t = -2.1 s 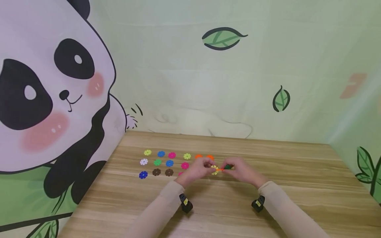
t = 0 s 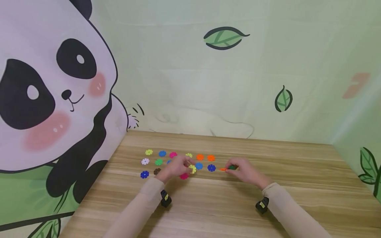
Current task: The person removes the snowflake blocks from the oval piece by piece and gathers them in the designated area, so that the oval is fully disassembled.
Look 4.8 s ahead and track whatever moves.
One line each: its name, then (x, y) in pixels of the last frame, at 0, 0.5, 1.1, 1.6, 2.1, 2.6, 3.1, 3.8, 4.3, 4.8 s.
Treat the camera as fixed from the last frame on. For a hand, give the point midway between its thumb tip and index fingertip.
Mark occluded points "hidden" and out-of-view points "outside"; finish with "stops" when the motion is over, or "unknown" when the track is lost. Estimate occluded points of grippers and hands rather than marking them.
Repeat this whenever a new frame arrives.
yellow snowflake block: (193, 169) (197, 175) (198, 176) (198, 177) hidden hidden hidden hidden hidden hidden
orange snowflake block: (224, 170) (224, 170) (223, 170) (224, 170) (221, 169) (220, 169) (217, 167) (216, 167) stops
green snowflake block: (232, 167) (232, 167) (232, 167) (231, 167) (229, 166) (227, 167) (222, 168) (222, 169) (220, 169) (224, 168)
left hand: (192, 164) (195, 170) (195, 170) (198, 166) (209, 166) (214, 166) stops

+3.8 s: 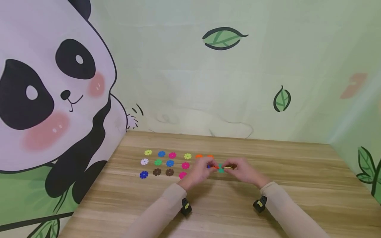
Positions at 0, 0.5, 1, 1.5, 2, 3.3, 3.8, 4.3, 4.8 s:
orange snowflake block: (215, 167) (214, 168) (212, 167) (210, 174) (210, 178) stops
left hand: (214, 165) (213, 166) (211, 165) (210, 167) (208, 174) (209, 165) (214, 163) stops

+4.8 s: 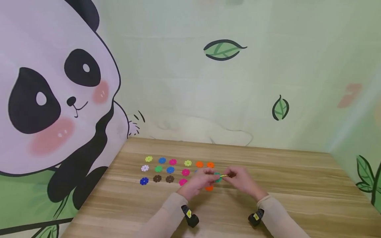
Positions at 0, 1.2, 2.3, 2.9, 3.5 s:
green snowflake block: (217, 178) (217, 179) (222, 186) (223, 189) (223, 189)
yellow snowflake block: (224, 176) (232, 176) (235, 175) stops
left hand: (215, 171) (217, 175) (218, 181) stops
right hand: (217, 173) (224, 173) (228, 170) (232, 171) (232, 171)

